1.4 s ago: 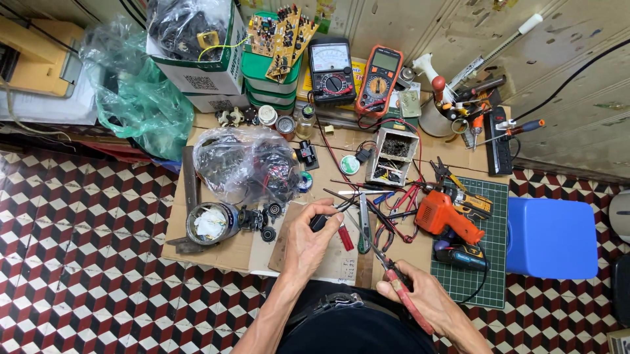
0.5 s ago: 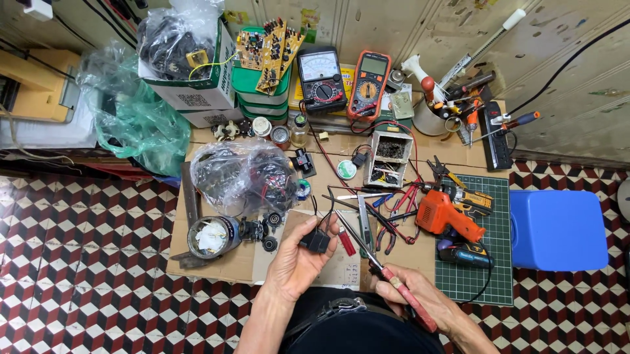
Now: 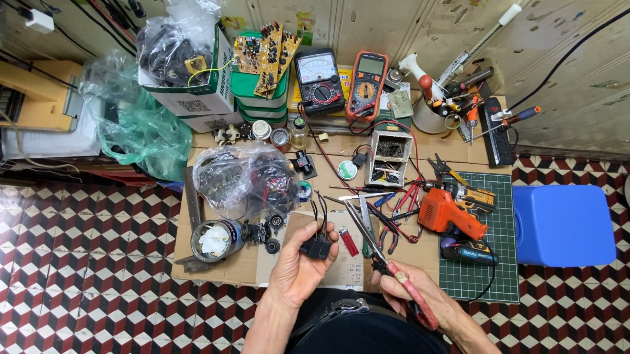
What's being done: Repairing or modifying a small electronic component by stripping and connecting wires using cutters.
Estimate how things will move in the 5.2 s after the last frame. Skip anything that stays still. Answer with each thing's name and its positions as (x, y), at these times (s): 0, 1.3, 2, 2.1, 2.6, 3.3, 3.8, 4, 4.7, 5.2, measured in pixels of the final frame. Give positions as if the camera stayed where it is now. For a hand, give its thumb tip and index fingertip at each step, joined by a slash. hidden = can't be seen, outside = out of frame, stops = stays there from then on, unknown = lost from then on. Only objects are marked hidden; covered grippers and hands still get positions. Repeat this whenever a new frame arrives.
black box capacitor with wire leads: (316, 248) (321, 241) (345, 210) (349, 207) (360, 206) (364, 206) (363, 208) (354, 216) (318, 225) (301, 232)
large red-handled scissors: (383, 261) (358, 307) (358, 307) (358, 307) (358, 307) (358, 307) (358, 307) (358, 307) (341, 254) (346, 249)
left hand: (312, 226)/(322, 224) (346, 233)/(341, 230) (365, 194)/(365, 193) (373, 189)/(371, 191) (386, 190)/(382, 191) (386, 189)/(384, 188) (384, 191)/(381, 190) (363, 192)/(364, 192) (319, 201)/(323, 201) (292, 208)/(302, 208)
right hand: (381, 277)/(375, 284) (378, 191)/(371, 191) (425, 156)/(416, 151) (425, 165)/(414, 159) (420, 158)/(407, 158) (427, 151)/(409, 158) (427, 151)/(406, 161) (421, 168)/(400, 180) (346, 275)/(357, 250) (351, 273)/(361, 252)

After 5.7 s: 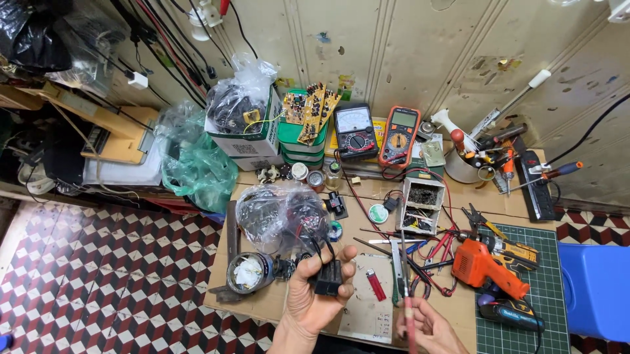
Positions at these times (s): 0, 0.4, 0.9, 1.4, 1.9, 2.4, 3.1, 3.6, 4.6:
black box capacitor with wire leads: (328, 277) (328, 284) (324, 283) (336, 286) (343, 285) (350, 282) (365, 286) (379, 286) (380, 270)
large red-handled scissors: (408, 300) (419, 293) (415, 293) (367, 243) (367, 239) (403, 229) (442, 236) (444, 238) (464, 247)
left hand: (314, 261)/(326, 257) (316, 269)/(331, 262) (318, 266)/(338, 257) (329, 273)/(346, 270) (344, 266)/(363, 262) (350, 262)/(369, 254) (365, 261)/(386, 253) (378, 257)/(390, 255) (400, 257)/(399, 255)
right hand: (407, 326)/(400, 302) (405, 317)/(409, 301) (407, 321)/(410, 286) (352, 267)/(351, 244) (357, 259)/(363, 238) (381, 240)/(390, 227) (407, 231)/(417, 218) (413, 228)/(419, 219) (423, 236)/(438, 223)

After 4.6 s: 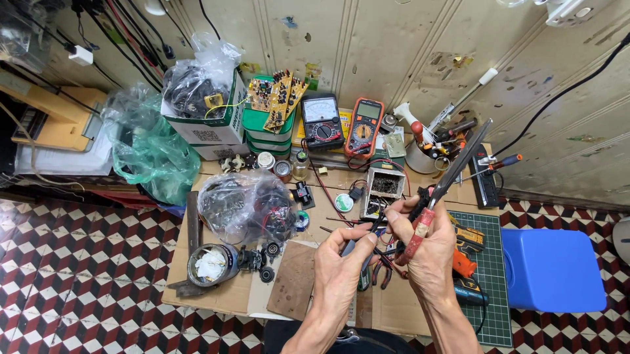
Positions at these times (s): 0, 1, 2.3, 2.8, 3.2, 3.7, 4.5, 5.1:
black box capacitor with wire leads: (351, 249) (344, 249) (362, 259) (362, 263) (361, 266) (344, 254) (330, 254) (332, 256)
large red-handled scissors: (433, 200) (452, 198) (465, 225) (464, 221) (462, 223) (464, 227) (384, 288) (385, 288)
left hand: (371, 235)/(369, 235) (367, 241)/(361, 239) (376, 249)/(368, 240) (377, 255)/(369, 246) (375, 256)/(368, 247) (367, 249)/(360, 243) (348, 245)/(347, 245) (351, 249)/(349, 248)
right hand: (392, 215)/(406, 203) (412, 212)/(426, 206) (415, 234)/(430, 227) (414, 235)/(426, 227) (413, 237)/(424, 229) (418, 237)/(432, 233) (384, 308)/(398, 320) (377, 304)/(390, 311)

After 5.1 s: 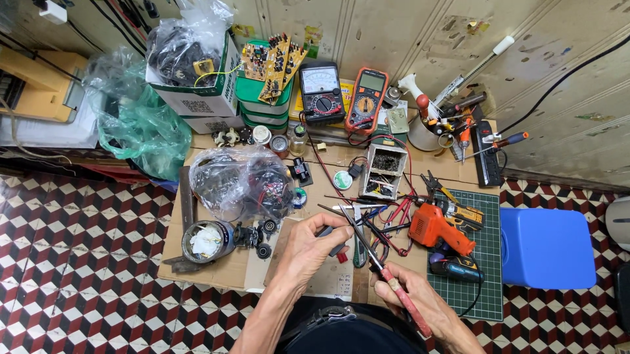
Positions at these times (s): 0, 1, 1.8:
left hand: (349, 230)/(347, 230) (353, 244)/(339, 226) (354, 243)/(344, 232)
right hand: (374, 284)/(386, 291) (375, 283)/(376, 290) (371, 286)/(372, 295)

